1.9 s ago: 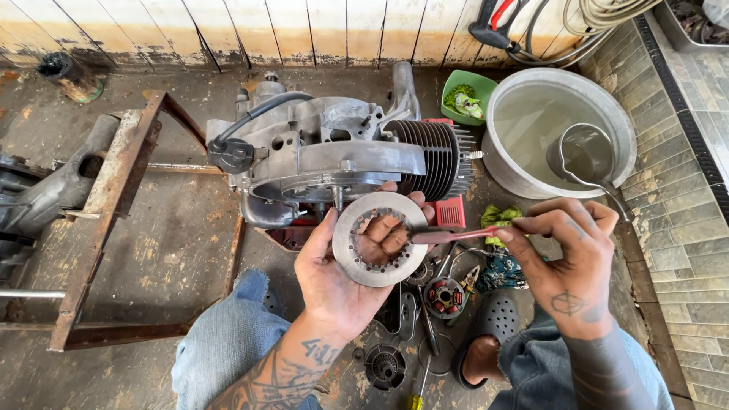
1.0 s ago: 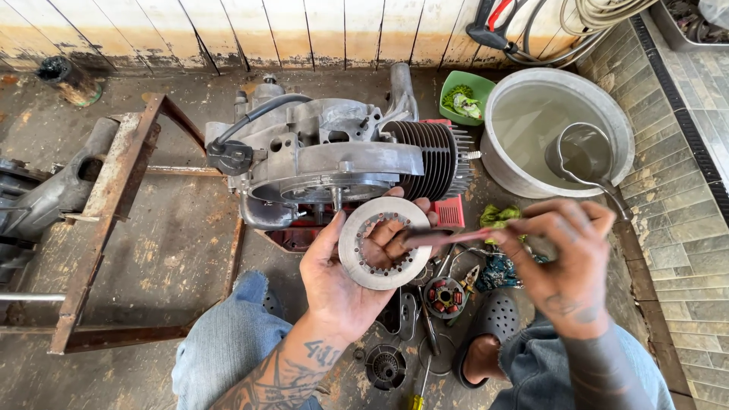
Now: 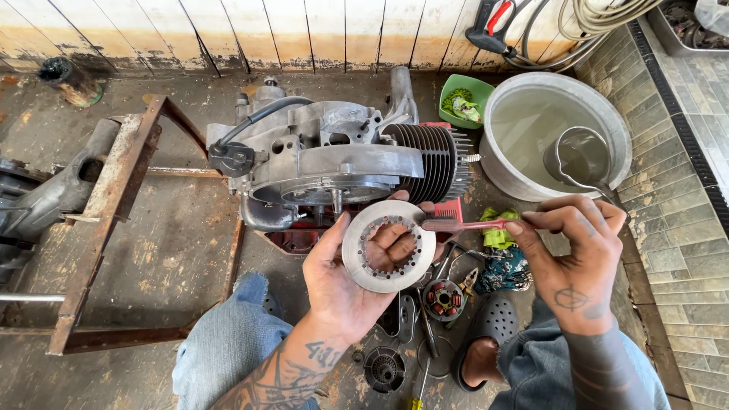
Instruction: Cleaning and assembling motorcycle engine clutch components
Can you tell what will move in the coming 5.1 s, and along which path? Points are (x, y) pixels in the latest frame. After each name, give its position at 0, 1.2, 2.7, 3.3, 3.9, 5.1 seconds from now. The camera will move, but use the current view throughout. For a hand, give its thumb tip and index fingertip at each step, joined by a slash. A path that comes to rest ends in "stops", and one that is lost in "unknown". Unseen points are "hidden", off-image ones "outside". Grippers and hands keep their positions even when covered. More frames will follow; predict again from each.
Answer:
toothed metal clutch plate: (388, 246) (400, 255) (406, 260) stops
red-handled small brush: (478, 224) (480, 226) (453, 239) (444, 246) (459, 234) (442, 241)
left hand: (344, 216)/(401, 194) (357, 223)/(415, 208) (363, 228)/(423, 220) (365, 230)/(421, 225) (369, 226)/(424, 215) (370, 228)/(424, 221)
right hand: (503, 229)/(527, 230) (505, 230)/(530, 230) (481, 241)/(502, 238) (469, 248)/(490, 241) (485, 238)/(503, 237) (469, 241)/(486, 236)

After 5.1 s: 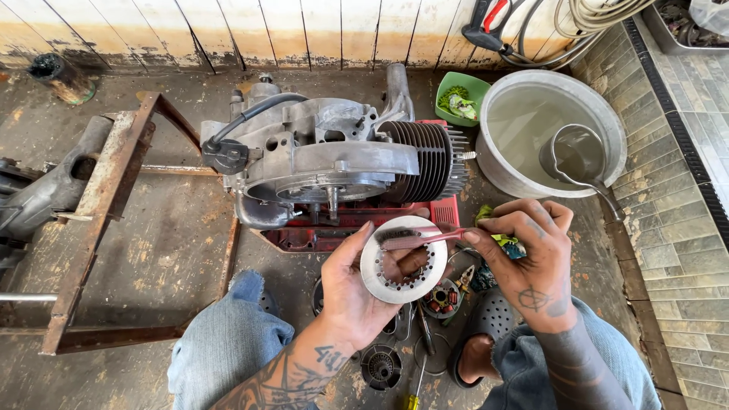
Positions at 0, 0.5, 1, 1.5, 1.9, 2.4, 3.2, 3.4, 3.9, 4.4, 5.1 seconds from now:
toothed metal clutch plate: (403, 260) (406, 261) (403, 258) (398, 254) (392, 248) (385, 242) (382, 242) (385, 243) (388, 244) (390, 246) (397, 250)
red-handled small brush: (437, 238) (425, 261) (425, 267) (431, 264) (426, 274) (442, 255) (440, 255) (444, 252) (469, 233) (448, 247) (470, 227)
left hand: (366, 225)/(420, 218) (366, 228)/(411, 227) (363, 226)/(411, 224) (358, 223)/(411, 217) (350, 220)/(408, 203) (338, 213)/(399, 193) (337, 212)/(395, 192) (340, 212)/(398, 192) (344, 215)/(400, 194) (347, 216)/(404, 197) (353, 219)/(411, 203)
right hand: (465, 238)/(482, 234) (453, 260)/(466, 249) (452, 264)/(466, 256) (461, 260)/(475, 251) (453, 267)/(470, 260) (466, 256)/(484, 249) (464, 257)/(482, 248) (467, 256)/(484, 245) (494, 235)/(513, 230) (474, 248)/(494, 241) (495, 231)/(519, 230)

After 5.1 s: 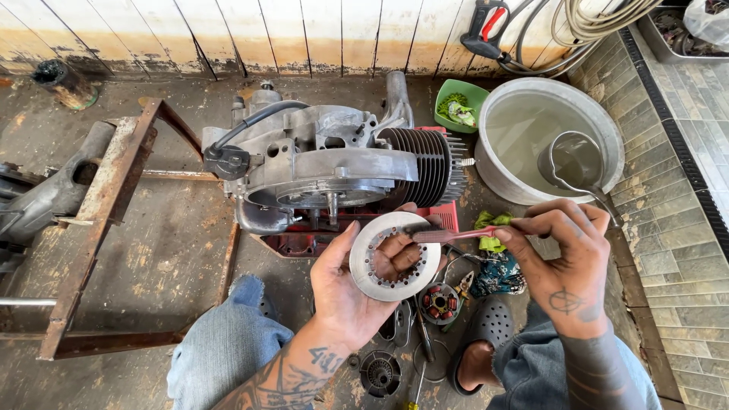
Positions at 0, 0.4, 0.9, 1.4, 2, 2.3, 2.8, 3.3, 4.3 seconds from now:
toothed metal clutch plate: (395, 256) (397, 258) (404, 265) (408, 268) (406, 268) stops
red-handled small brush: (468, 233) (456, 239) (448, 245) (461, 237) (450, 240) (446, 243) (419, 268) (443, 244) (434, 250)
left hand: (352, 225)/(409, 209) (355, 225)/(416, 211) (364, 232)/(420, 224) (370, 237)/(422, 233) (368, 234)/(422, 224) (367, 233)/(421, 223) (365, 232)/(416, 222) (362, 231)/(422, 226) (366, 234)/(419, 220)
right hand: (493, 237)/(516, 236) (483, 240)/(504, 238) (478, 245)/(497, 243) (485, 239)/(507, 238) (479, 243)/(496, 239) (474, 245)/(491, 240) (447, 269)/(463, 256) (469, 246)/(487, 241) (457, 254)/(477, 246)

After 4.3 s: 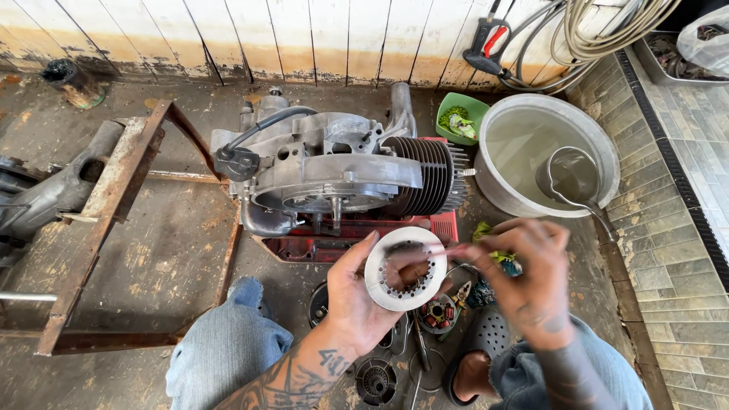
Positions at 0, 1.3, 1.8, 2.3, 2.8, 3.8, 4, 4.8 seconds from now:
toothed metal clutch plate: (406, 269) (406, 264) (402, 262) (405, 264) (394, 253) (392, 250) (393, 251) (399, 256)
red-handled small brush: (437, 253) (457, 258) (428, 268) (453, 257) (469, 257) (460, 259) (446, 270) (474, 251)
left hand: (372, 235)/(424, 224) (363, 229)/(420, 224) (362, 229)/(417, 214) (365, 231)/(422, 218) (349, 221)/(407, 203) (348, 220)/(403, 199) (347, 222)/(404, 205) (358, 227)/(413, 206)
right hand: (460, 258)/(480, 250) (481, 252)/(498, 252) (456, 260)/(474, 259) (480, 245)/(496, 247) (496, 240)/(513, 247) (489, 241)/(504, 247) (475, 250)/(494, 258) (501, 235)/(520, 243)

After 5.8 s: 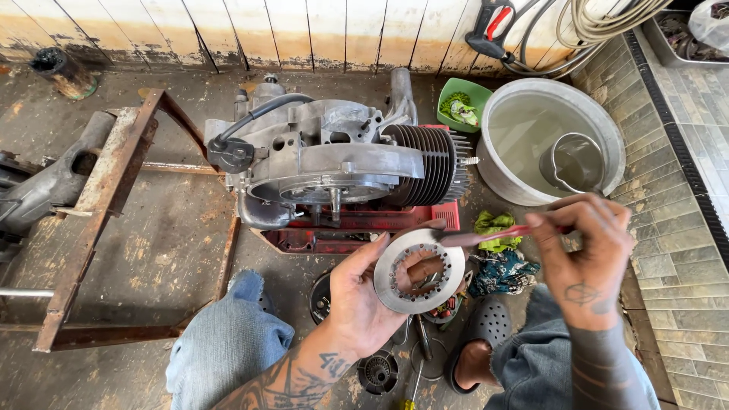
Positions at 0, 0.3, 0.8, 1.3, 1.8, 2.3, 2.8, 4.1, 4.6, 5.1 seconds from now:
toothed metal clutch plate: (419, 271) (421, 274) (424, 274) (419, 270) (409, 260) (399, 251) (397, 250) (397, 251) (403, 245) (410, 267)
red-handled small brush: (494, 235) (491, 238) (456, 255) (436, 265) (445, 260) (429, 277) (439, 273) (443, 276) (491, 210) (438, 290)
left hand: (381, 238)/(431, 235) (382, 240)/(446, 239) (389, 241)/(444, 240) (381, 239)/(426, 234) (370, 230)/(423, 218) (358, 222)/(408, 204) (351, 221)/(403, 203) (354, 220)/(406, 202) (361, 212)/(404, 193) (375, 216)/(406, 223)
right hand: (523, 216)/(542, 230) (515, 222)/(538, 235) (488, 236)/(504, 245) (463, 250)/(482, 253) (476, 241)/(492, 246) (454, 256)/(475, 262) (464, 252)/(483, 258) (473, 252)/(495, 261) (498, 232)/(450, 243) (430, 276)/(443, 276)

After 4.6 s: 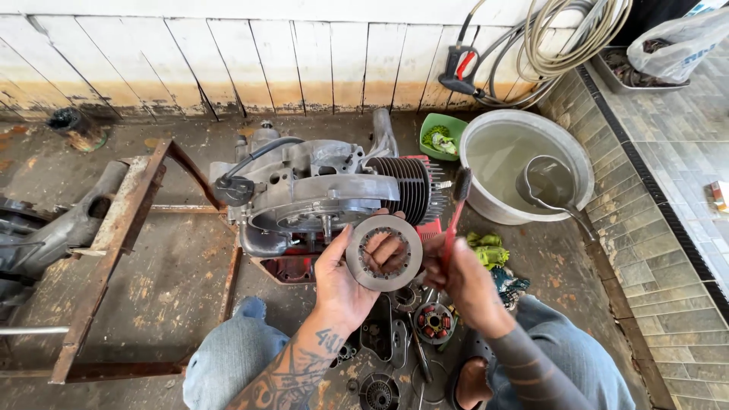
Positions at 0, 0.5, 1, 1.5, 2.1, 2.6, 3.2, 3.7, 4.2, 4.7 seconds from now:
toothed metal clutch plate: (384, 253) (393, 274) (366, 256) (361, 252) (335, 271) (327, 287) (338, 285) (348, 284) (357, 284) (360, 279)
red-handled small brush: (454, 219) (417, 290) (411, 256) (396, 285) (387, 283) (380, 284) (392, 296) (370, 307) (393, 260) (384, 279)
left hand: (347, 226)/(383, 209) (361, 231)/(390, 237) (326, 231)/(364, 215) (324, 231)/(366, 210) (295, 250)/(340, 226) (279, 273)/(342, 236) (301, 264)/(332, 243) (325, 258)/(359, 226) (326, 262)/(372, 248) (335, 248)/(368, 237)
right hand: (460, 236)/(424, 250) (409, 279)/(421, 277) (434, 265)/(429, 263) (415, 289)/(423, 279) (404, 283)/(413, 273) (398, 283)/(406, 269) (410, 291)/(412, 279) (388, 303)/(390, 284) (413, 261)/(424, 243) (401, 281)/(410, 264)

